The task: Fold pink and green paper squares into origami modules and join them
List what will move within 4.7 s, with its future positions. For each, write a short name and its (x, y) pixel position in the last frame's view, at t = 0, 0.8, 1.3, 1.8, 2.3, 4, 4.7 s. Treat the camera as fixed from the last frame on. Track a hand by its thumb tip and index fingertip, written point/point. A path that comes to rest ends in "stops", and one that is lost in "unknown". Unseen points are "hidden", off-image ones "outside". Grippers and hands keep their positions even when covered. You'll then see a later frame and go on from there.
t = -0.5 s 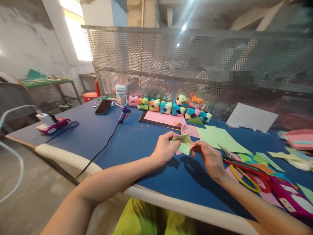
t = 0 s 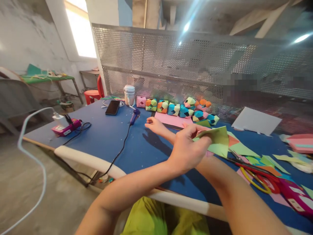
green and pink folded paper module: (215, 141) (147, 159) (158, 233) (153, 212) (149, 206) (211, 163) (211, 164)
blue hot glue gun: (134, 116) (140, 113) (143, 116) (144, 120) stops
left hand: (208, 137)/(211, 136) (149, 152)/(148, 154) (158, 219)/(158, 224) (151, 204)/(153, 204) (152, 197)/(151, 203) (215, 160)/(213, 160) (216, 161)/(209, 161)

